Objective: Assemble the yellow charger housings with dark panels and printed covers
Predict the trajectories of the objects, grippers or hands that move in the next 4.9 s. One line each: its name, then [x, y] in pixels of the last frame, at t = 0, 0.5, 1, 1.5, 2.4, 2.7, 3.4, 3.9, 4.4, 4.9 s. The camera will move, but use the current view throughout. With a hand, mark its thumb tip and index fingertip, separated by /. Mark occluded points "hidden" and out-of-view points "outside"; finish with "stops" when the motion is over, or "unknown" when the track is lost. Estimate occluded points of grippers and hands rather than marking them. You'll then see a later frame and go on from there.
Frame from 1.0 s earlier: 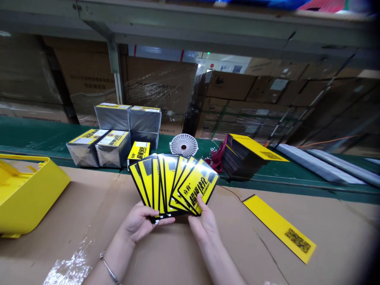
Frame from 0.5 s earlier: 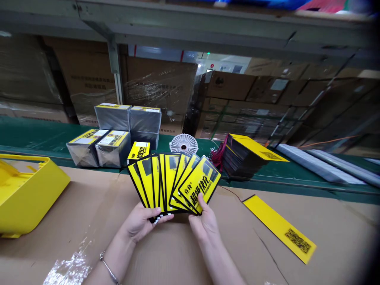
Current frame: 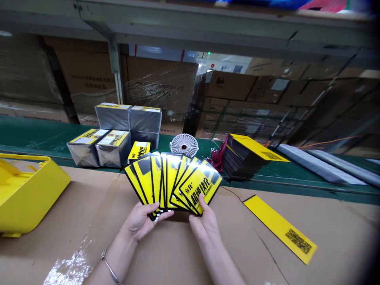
bunch of yellow printed covers: [173, 184] [174, 185] [172, 184] [165, 183] [169, 183] [168, 183] [166, 181] [165, 181] [163, 181] [160, 180]
left hand: [160, 203]/[161, 189] [162, 206]/[163, 192] [160, 202]/[159, 187] [159, 201]/[152, 184] [161, 205]/[157, 186] [161, 204]/[156, 186] [159, 202]/[154, 184] stops
right hand: [199, 193]/[197, 188] [198, 194]/[197, 188] [198, 194]/[198, 188] [191, 195]/[193, 190] [195, 193]/[196, 188] [194, 193]/[194, 188] [193, 194]/[195, 190] [192, 194]/[192, 189] [191, 195]/[190, 189] [186, 196]/[184, 190]

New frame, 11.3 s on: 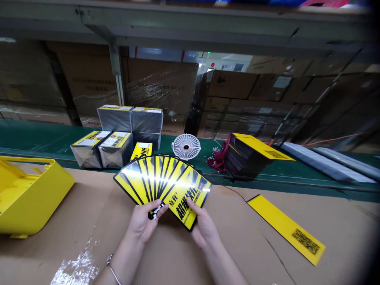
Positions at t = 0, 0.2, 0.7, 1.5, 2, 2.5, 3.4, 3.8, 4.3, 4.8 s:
bunch of yellow printed covers: [163, 187] [165, 187] [166, 188] [166, 187] [169, 187] [172, 186] [173, 187] stops
left hand: [161, 201]/[155, 189] [162, 201]/[156, 189] [161, 198]/[157, 188] [159, 195]/[157, 188] [159, 196]/[160, 186] [161, 200]/[161, 190] [161, 201]/[162, 194] [161, 204]/[162, 197] [162, 204]/[163, 198] [164, 203]/[163, 194]

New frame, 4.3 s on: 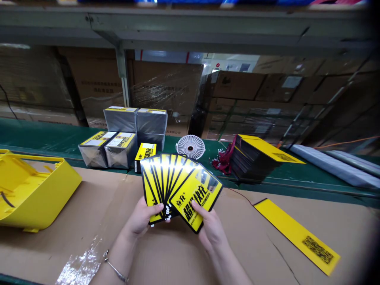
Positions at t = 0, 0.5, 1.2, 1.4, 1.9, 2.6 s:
left hand: [167, 205]/[167, 198] [169, 203]/[168, 194] [169, 196]/[166, 187] [169, 197]/[167, 188] [171, 201]/[170, 190] [171, 203]/[169, 187]

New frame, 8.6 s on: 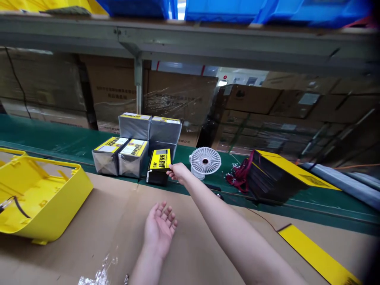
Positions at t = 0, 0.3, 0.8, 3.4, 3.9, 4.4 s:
yellow QR-code panel with dark back and wire: [321, 261] [321, 261] [322, 264] [317, 260] [272, 209] [214, 207]
yellow charger housing with circuit board: [40, 198] [40, 198] [40, 198] hidden [187, 269] outside
left hand: [161, 203]/[165, 203] [162, 205]/[165, 205] [167, 210]/[170, 207] unknown
right hand: [167, 164]/[166, 167] [168, 167]/[169, 169] [278, 248]/[281, 225] outside [378, 260]/[351, 239] [263, 221]/[248, 205]

